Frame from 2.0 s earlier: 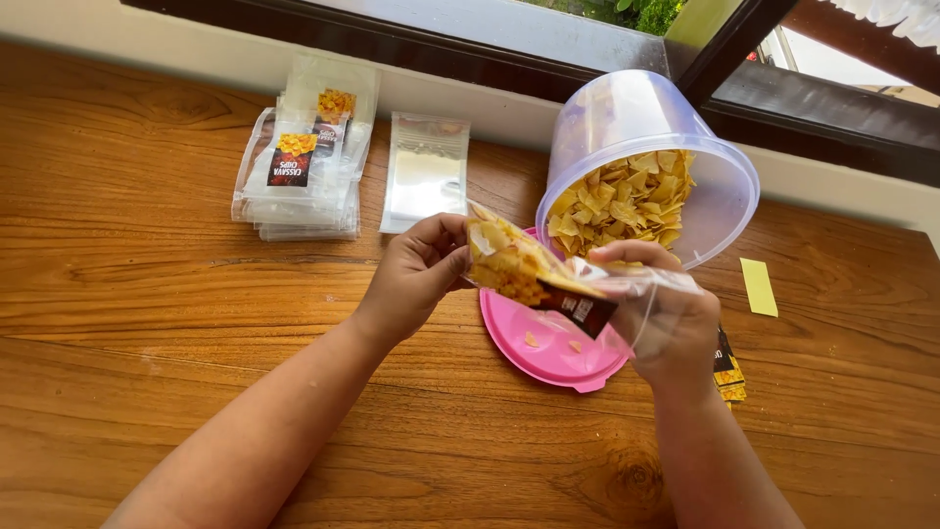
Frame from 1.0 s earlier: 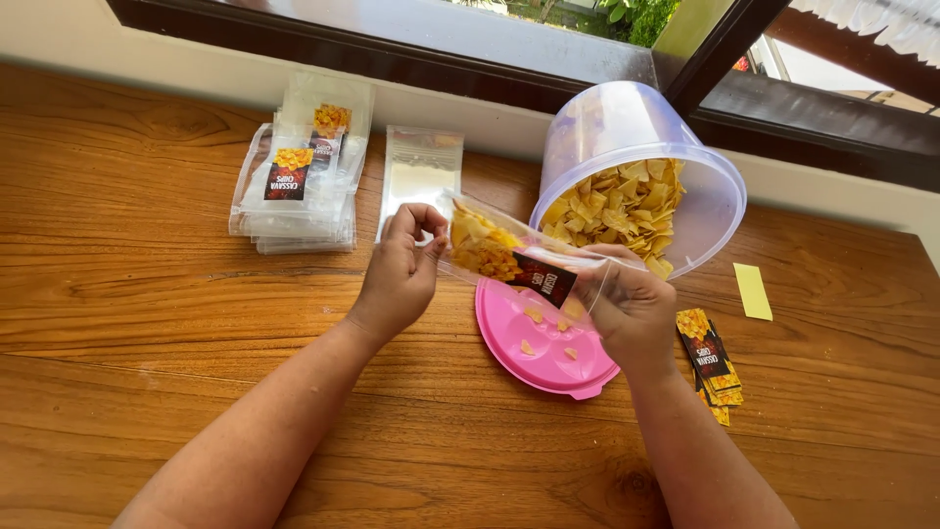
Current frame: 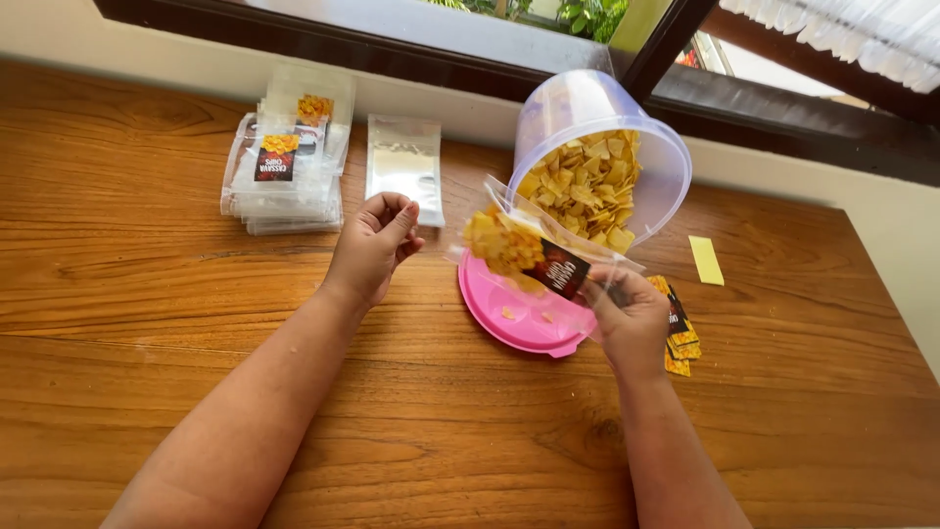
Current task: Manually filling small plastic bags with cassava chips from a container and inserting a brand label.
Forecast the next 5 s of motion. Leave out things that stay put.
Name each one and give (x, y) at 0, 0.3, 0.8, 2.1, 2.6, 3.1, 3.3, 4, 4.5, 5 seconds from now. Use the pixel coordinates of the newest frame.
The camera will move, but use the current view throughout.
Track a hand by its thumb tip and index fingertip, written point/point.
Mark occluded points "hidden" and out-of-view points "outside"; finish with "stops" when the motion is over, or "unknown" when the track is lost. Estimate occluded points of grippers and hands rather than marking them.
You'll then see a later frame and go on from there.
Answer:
clear zip bag with cassava chips label: (540, 259) (517, 293) (496, 326) (492, 307) (481, 289) (480, 287) (477, 287) (491, 314) (500, 318) (499, 314)
left hand: (416, 203)/(414, 211) (487, 270)/(457, 206) (523, 352)/(541, 299) (519, 345)/(515, 270) (513, 322)/(499, 250) (510, 319)/(497, 247) (509, 316)/(496, 245) (522, 341)/(522, 272) (535, 342)/(534, 279) (525, 345)/(514, 284)
right hand: (579, 281)/(586, 276) (552, 305)/(562, 296) (512, 330)/(519, 339) (577, 258)/(583, 230) (553, 285)/(562, 269) (538, 293)/(537, 293) (548, 285)/(548, 279) (530, 326)/(537, 318) (540, 316)/(516, 309) (555, 332)/(522, 283)

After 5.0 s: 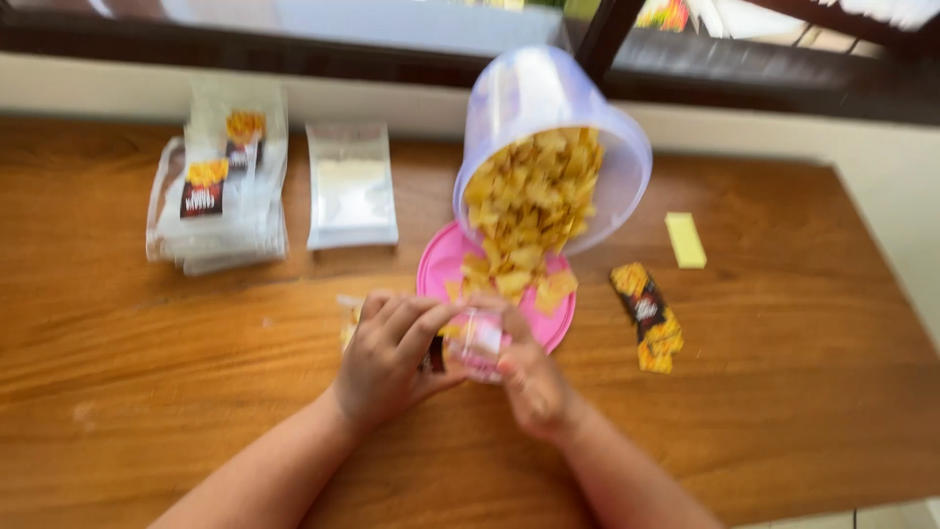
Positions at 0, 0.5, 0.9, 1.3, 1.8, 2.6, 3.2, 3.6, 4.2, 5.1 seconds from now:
clear zip bag with cassava chips label: (444, 344) (450, 353) (453, 349) (475, 367) (479, 360) (432, 312) (430, 312) (419, 279) (407, 258) (418, 267)
round yellow cassava chip: hidden hidden hidden hidden hidden hidden hidden hidden (495, 253) (437, 273)
left hand: (476, 373)/(459, 308) (491, 380)/(471, 310) (485, 396)/(466, 327) (513, 392)/(500, 332) (514, 389)/(503, 330) (451, 328)/(444, 278) (459, 344)/(451, 276) (451, 306)/(447, 241) (444, 291)/(424, 216) (455, 297)/(442, 222)
right hand: (499, 363)/(469, 305) (516, 399)/(451, 355) (503, 335)/(481, 331) (508, 370)/(483, 352) (523, 364)/(503, 347) (502, 321)/(489, 309) (553, 265)/(551, 235) (581, 168)/(569, 137) (513, 256)/(513, 240) (451, 284)/(452, 271)

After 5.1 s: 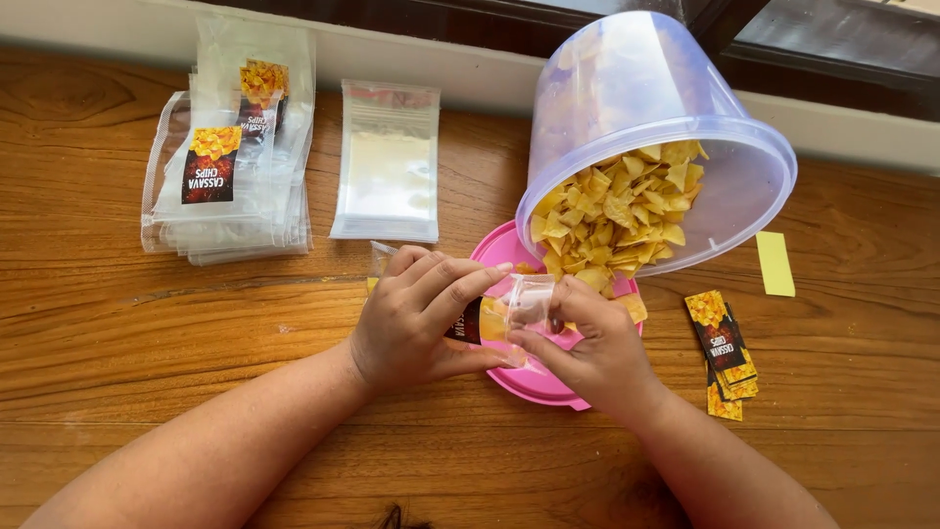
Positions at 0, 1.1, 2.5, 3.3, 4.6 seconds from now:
clear zip bag with cassava chips label: (473, 313) (471, 321) (443, 274) (466, 307) (426, 299)
yellow cassava chip: hidden hidden (579, 217) (488, 320) hidden
left hand: (520, 363)/(514, 268) (513, 364)/(507, 280) (499, 323)/(462, 223) (504, 341)/(497, 263) (506, 343)/(549, 334)
right hand: (510, 333)/(513, 317) (591, 190)/(613, 171) (601, 234)/(610, 220) (512, 330)/(506, 317) (499, 311)/(488, 296)

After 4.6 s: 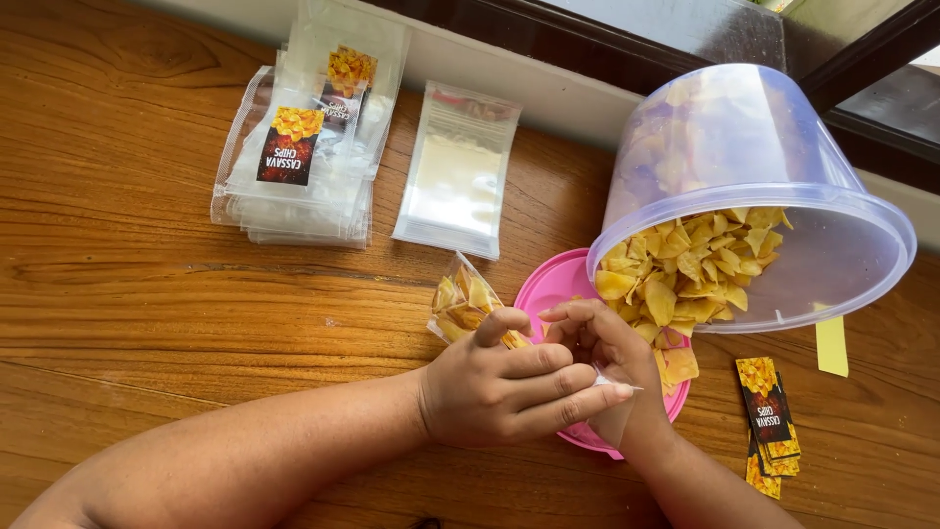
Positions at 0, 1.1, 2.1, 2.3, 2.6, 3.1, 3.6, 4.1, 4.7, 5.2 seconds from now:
clear zip bag with cassava chips label: (492, 323) (567, 337) (556, 317) (558, 325) (550, 329) (540, 331) (542, 336) (539, 342) (544, 361) (575, 326)
oval yellow cassava chip: hidden hidden (657, 318) (585, 336) hidden hidden hidden hidden hidden hidden
left hand: (584, 390)/(631, 388) (580, 375)/(582, 294) (572, 363)/(564, 261) (576, 383)/(572, 277) (546, 326)/(566, 269) (545, 307)/(563, 281) (547, 332)/(560, 289) (546, 331)/(559, 291) (556, 388)/(587, 315) (537, 365)/(546, 289)
right hand: (558, 346)/(549, 328) (653, 269)/(689, 218) (678, 336)/(687, 311) (616, 349)/(617, 338) (585, 348)/(575, 342) (569, 354)/(568, 348) (621, 362)/(563, 361) (611, 395)/(544, 368) (542, 427)/(548, 400) (669, 383)/(668, 345)

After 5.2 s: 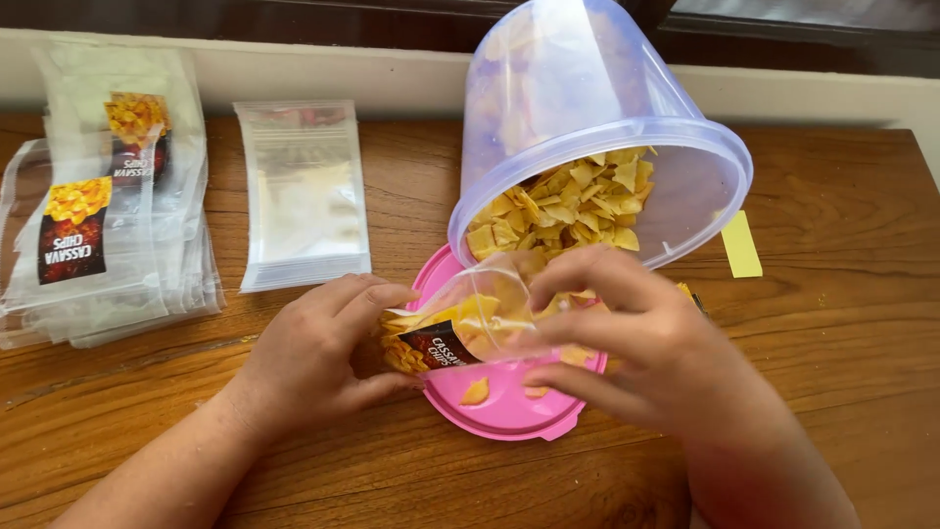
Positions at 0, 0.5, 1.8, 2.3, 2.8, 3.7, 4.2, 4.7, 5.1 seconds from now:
clear zip bag with cassava chips label: (455, 329) (414, 262) (440, 283) (452, 284) (463, 300) (459, 313) (463, 332) (466, 332) (461, 325)
long yellow cassava chip: hidden hidden (566, 176) (576, 179) (612, 253) (597, 281) (529, 329) (502, 347) (492, 340)
left hand: (425, 384)/(413, 300) (385, 337)/(379, 268) (405, 350)/(393, 291) (403, 360)/(396, 288) (404, 366)/(404, 297) (385, 370)/(407, 309) (394, 382)/(417, 318) (394, 372)/(413, 317) (387, 366)/(406, 311)
right hand: (527, 382)/(518, 340) (553, 235)/(566, 168) (577, 176)/(585, 174) (611, 177)/(620, 166) (648, 268)/(669, 238) (645, 307)/(653, 281) (589, 322)/(577, 314) (536, 336)/(569, 321) (563, 318)/(542, 289)

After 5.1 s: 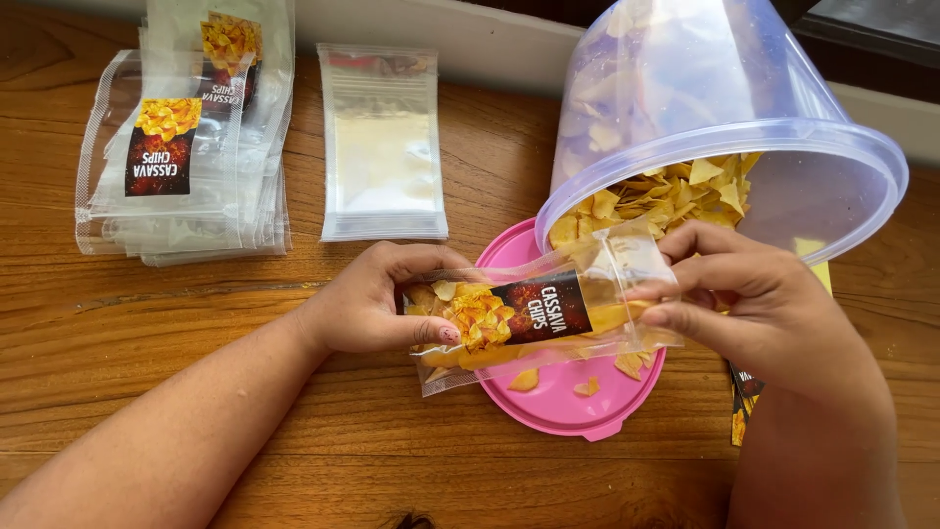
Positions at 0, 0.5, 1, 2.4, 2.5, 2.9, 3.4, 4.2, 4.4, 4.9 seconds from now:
clear zip bag with cassava chips label: (538, 312) (541, 298) (539, 311) (538, 321) (537, 325) (536, 340) (538, 305) (529, 296) (532, 304) (532, 313)
long yellow cassava chip: (566, 332) (576, 315) (568, 333) hidden hidden hidden hidden hidden hidden hidden
left hand: (458, 341)/(480, 287) (457, 326)/(480, 282) (459, 334)/(479, 287) (457, 328)/(475, 292) (456, 331)/(473, 296) (457, 333)/(472, 298) (478, 341)/(473, 278) (473, 311)/(459, 273) (478, 320)/(463, 276) (476, 318)/(471, 279)
right hand: (649, 323)/(630, 289) (678, 290)/(659, 265) (643, 315)/(632, 296) (655, 304)/(627, 303) (653, 313)/(620, 299) (634, 333)/(621, 310) (628, 315)/(610, 300) (585, 342)/(593, 326) (582, 336)/(583, 314) (581, 337)/(572, 313)

